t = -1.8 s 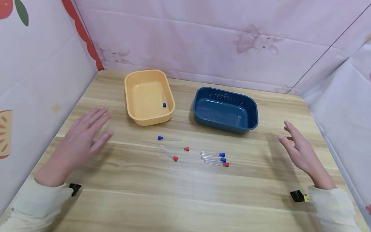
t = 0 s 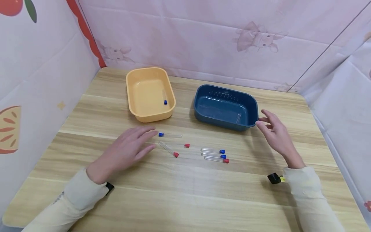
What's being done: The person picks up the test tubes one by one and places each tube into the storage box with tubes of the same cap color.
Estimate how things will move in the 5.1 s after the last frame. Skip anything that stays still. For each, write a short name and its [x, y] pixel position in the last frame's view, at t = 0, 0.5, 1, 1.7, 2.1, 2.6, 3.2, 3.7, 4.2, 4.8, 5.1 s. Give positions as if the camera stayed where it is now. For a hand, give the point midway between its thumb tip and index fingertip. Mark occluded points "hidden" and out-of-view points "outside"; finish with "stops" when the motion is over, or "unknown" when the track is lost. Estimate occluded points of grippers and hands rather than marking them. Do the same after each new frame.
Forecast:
dark blue storage box: [226, 108] [226, 108] [226, 108] [228, 109] [232, 111] [236, 114] stops
red-capped test tube: [169, 149] [169, 149] [169, 149] [169, 153] [171, 156] [174, 157] [176, 159] stops
left hand: [154, 139] [162, 143] [164, 147] [162, 151] [163, 154] [168, 158] [176, 159] stops
right hand: [257, 115] [250, 115] [250, 117] [252, 119] [256, 121] [261, 124] stops

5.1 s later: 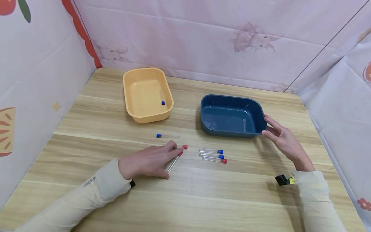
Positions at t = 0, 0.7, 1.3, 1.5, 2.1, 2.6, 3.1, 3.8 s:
red-capped test tube: [174, 162] [174, 162] [178, 162] [184, 156] [204, 136] [215, 120] [228, 110] [234, 110]
left hand: [175, 163] [175, 163] [178, 163] [185, 158] [204, 137] [215, 120] [228, 112] [233, 112]

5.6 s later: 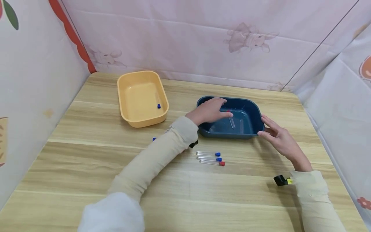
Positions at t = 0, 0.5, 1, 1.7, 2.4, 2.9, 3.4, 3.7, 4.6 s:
red-capped test tube: hidden [172, 150] [172, 150] [172, 150] [172, 150] [172, 150] [172, 150] [173, 152] [177, 158]
left hand: [227, 108] [211, 104] [193, 113] [176, 137] [170, 148] [169, 149] [170, 150] [171, 152] [178, 156]

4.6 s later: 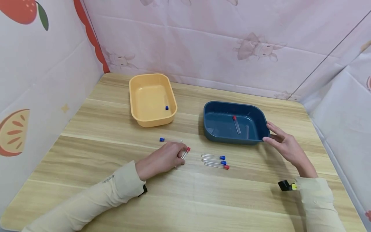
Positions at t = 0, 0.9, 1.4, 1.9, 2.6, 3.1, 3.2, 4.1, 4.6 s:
red-capped test tube: [183, 158] [184, 157] [184, 158] [184, 158] [184, 157] [189, 154] [189, 153] [209, 137] [217, 126]
left hand: [184, 157] [185, 155] [184, 158] [184, 159] [184, 158] [188, 155] [190, 154] [209, 137] [217, 127]

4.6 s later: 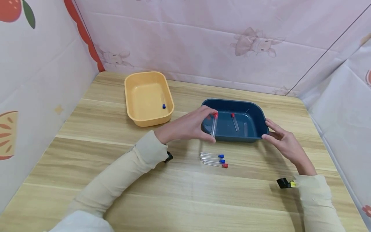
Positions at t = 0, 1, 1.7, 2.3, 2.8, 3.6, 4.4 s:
red-capped test tube: [214, 125] [225, 116] [229, 116] [229, 117] [229, 118] [228, 121] [227, 123]
left hand: [215, 126] [224, 117] [228, 117] [229, 118] [228, 119] [228, 120] [228, 116]

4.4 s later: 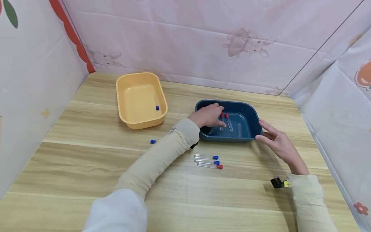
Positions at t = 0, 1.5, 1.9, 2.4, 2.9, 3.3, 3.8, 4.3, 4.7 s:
left hand: [222, 117] [213, 122] [208, 131] [209, 150] [208, 162] [207, 165] stops

